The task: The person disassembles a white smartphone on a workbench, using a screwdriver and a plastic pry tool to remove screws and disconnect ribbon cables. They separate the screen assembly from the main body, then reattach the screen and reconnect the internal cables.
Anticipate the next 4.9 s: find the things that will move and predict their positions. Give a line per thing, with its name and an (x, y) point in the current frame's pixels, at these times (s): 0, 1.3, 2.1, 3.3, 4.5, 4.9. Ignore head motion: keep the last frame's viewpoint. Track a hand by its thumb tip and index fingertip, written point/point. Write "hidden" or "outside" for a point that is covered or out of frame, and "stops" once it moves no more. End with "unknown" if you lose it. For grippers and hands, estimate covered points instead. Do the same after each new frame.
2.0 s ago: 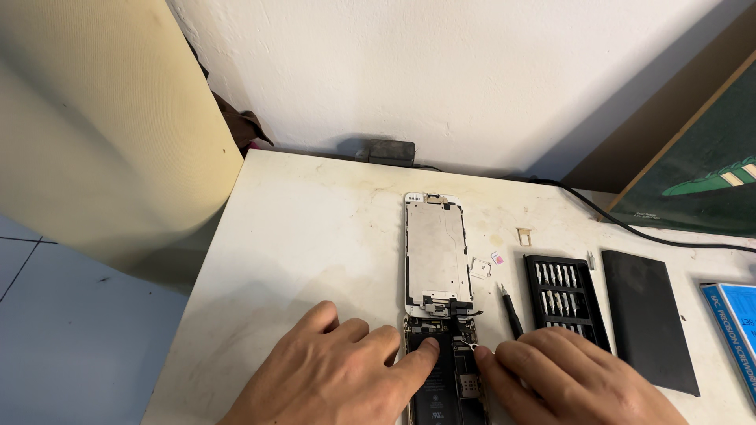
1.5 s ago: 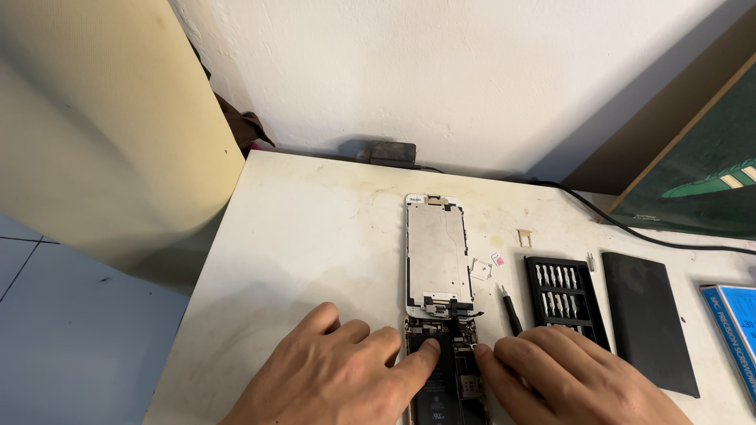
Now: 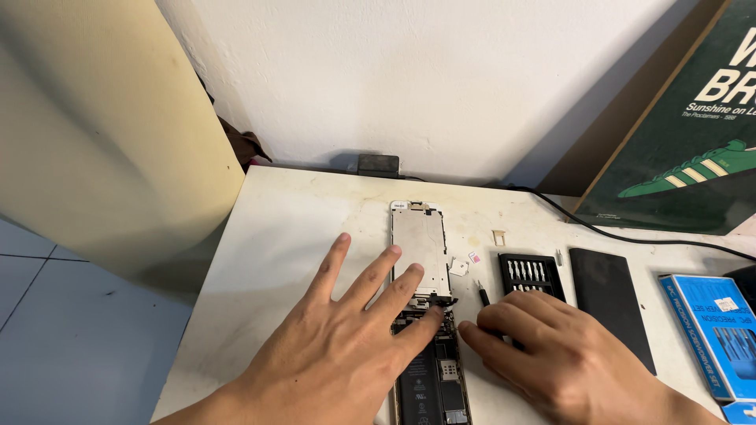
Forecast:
left hand: (405, 377)/(417, 316) outside/(418, 340) outside/(415, 333) outside/(420, 318) outside/(419, 318) outside/(423, 312)
right hand: (502, 369)/(470, 322) (469, 316)/(468, 317) (472, 328)/(462, 313) (486, 342)/(470, 317) (481, 356)/(472, 333) (482, 358)/(469, 331)

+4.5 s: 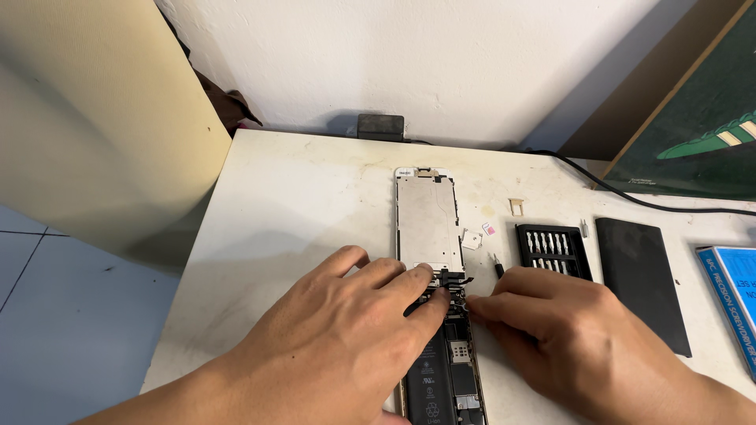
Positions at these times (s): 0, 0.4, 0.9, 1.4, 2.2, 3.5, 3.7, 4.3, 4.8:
white phone screen assembly: (428, 224) (428, 224) (428, 224) (425, 234) (428, 199) (699, 239) (670, 237) (672, 244) hidden
metal SIM ejector pin: (463, 305) (460, 305) (494, 294) (471, 313) stops
left hand: outside/(423, 299) outside/(428, 293) (427, 424)/(419, 265) (420, 276)/(375, 227) (392, 225)/(395, 215) unknown
right hand: (490, 338)/(479, 313) (490, 339)/(476, 311) (528, 322)/(514, 294) (463, 274)/(438, 233) (508, 213)/(465, 166) outside/(698, 311) outside/(680, 236) outside/(652, 241) outside

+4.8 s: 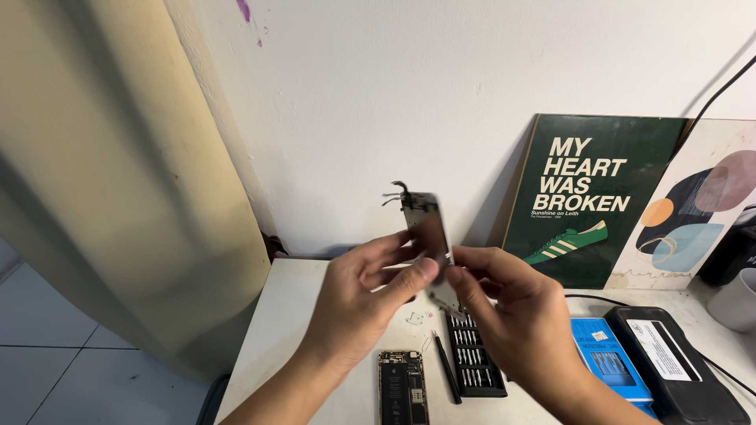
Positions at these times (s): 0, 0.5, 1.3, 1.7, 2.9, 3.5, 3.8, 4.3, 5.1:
white phone screen assembly: (430, 250) (416, 256) (416, 242) (405, 234) (347, 363) (363, 370) stops
open phone body with battery: (403, 391) (403, 391) (403, 391) (403, 391) (411, 380) (422, 314) (424, 280) (421, 252) (426, 262)
left hand: (430, 268)/(427, 242) (368, 232)/(435, 233) (385, 234)/(391, 215) (407, 273)/(408, 204) (344, 352)/(328, 357) (383, 288)/(392, 302) (408, 281)/(409, 271) (408, 257)/(407, 244) (405, 257)/(417, 243)
right hand: (454, 279)/(449, 261) (462, 289)/(472, 230) (455, 287)/(447, 275) (439, 306)/(442, 278) (432, 412)/(417, 299) (449, 381)/(476, 228) (445, 345)/(494, 213) (448, 295)/(440, 263) (468, 277)/(439, 272)

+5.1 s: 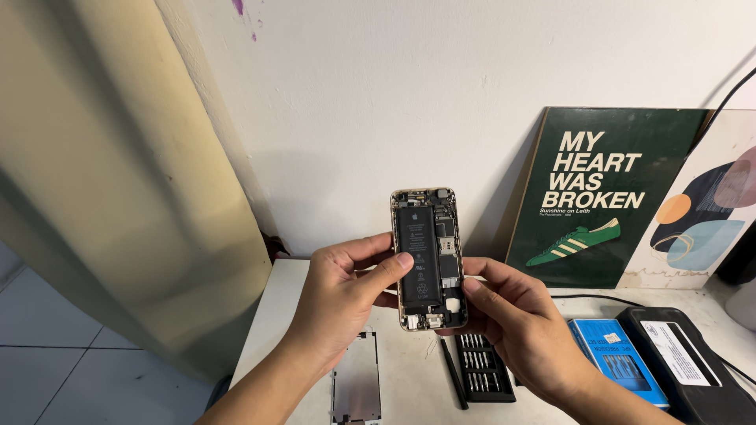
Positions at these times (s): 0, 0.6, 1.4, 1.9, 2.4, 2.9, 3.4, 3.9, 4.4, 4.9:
open phone body with battery: (429, 260) (426, 259) (408, 271) (433, 281) (434, 291) (447, 319) (444, 314) (430, 363) (423, 362) (418, 370)
left hand: (406, 257)/(418, 242) (408, 258)/(393, 218) (388, 231)/(430, 259) (403, 255)/(422, 261) (407, 266)/(418, 272) (429, 291)/(439, 295) (432, 337)/(440, 289) (340, 351)/(310, 312) (351, 348)/(345, 314) (353, 318)/(346, 315)
right hand: (472, 277)/(441, 272) (467, 281)/(438, 273) (446, 321)/(430, 274) (470, 292)/(451, 265) (463, 300)/(449, 270) (444, 289)/(438, 278) (445, 294)/(439, 271) (428, 356)/(436, 344) (415, 359)/(433, 309) (414, 368)/(433, 326)

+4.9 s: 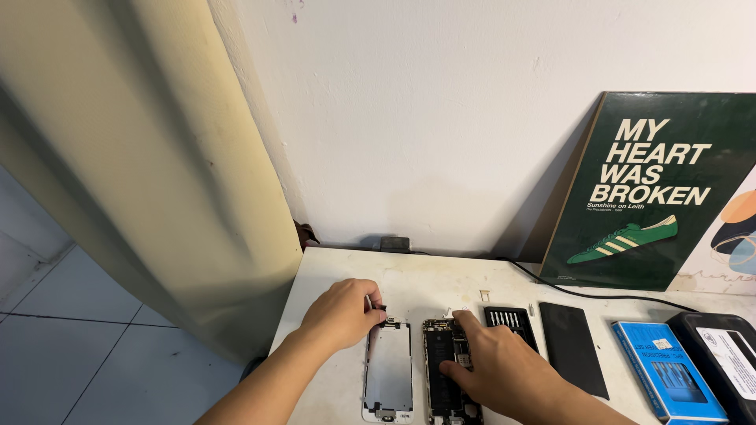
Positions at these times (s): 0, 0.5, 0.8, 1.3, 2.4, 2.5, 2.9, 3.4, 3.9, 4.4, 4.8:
white phone screen assembly: (387, 371) (391, 368) (390, 367) (393, 359) (492, 306) (494, 302) (489, 294) (488, 297) (486, 298) (464, 314) (464, 309)
left hand: (381, 316)/(373, 312) (387, 330)/(379, 296) (389, 315)/(382, 310) (390, 301)/(381, 301) (450, 304)/(461, 313) (452, 302)/(462, 310) (447, 309)/(462, 303) (445, 308)/(461, 306) (443, 313)/(461, 305) (459, 279)/(457, 268) (473, 296)/(464, 288)
right hand: (445, 371)/(464, 327) (446, 372)/(462, 322) (446, 366)/(457, 310) (422, 356)/(425, 318) (525, 305)/(518, 315) (525, 300)/(515, 315) (520, 304)/(500, 298) (519, 307)/(502, 303) (513, 308)/(498, 301) (498, 334)/(494, 334) (489, 333)/(484, 329)

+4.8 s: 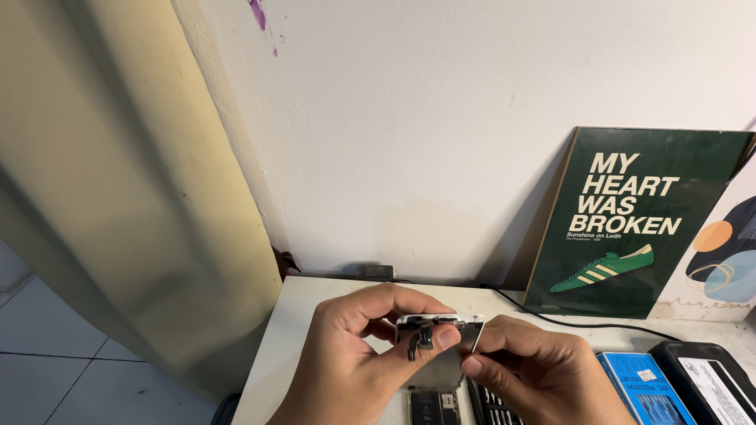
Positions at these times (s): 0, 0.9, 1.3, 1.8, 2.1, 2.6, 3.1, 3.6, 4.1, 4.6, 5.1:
white phone screen assembly: (439, 354) (441, 355) (439, 364) (440, 366) (441, 366) (439, 367) (385, 308) (419, 350) (432, 363) (431, 360) (405, 341)
black precision screwdriver: hidden hidden hidden hidden hidden hidden (472, 406) (480, 382) (488, 358) (553, 317) (545, 319)
left hand: (452, 334)/(443, 325) (453, 328)/(447, 314) (446, 322)/(444, 299) (451, 328)/(445, 302) (451, 326)/(445, 302) (444, 326)/(444, 304) (374, 251)/(381, 263) (421, 295)/(422, 311) (432, 310)/(435, 312) (437, 304)/(439, 316) (413, 289)/(417, 293)
right hand: (472, 365)/(468, 361) (479, 362)/(476, 353) (482, 365)/(479, 362) (480, 363)/(478, 362) (481, 363)/(479, 364) (479, 366)/(480, 365) (482, 321)/(489, 321) (468, 391)/(482, 393) (484, 323)/(486, 332) (558, 321)/(557, 301) (541, 316)/(536, 317)

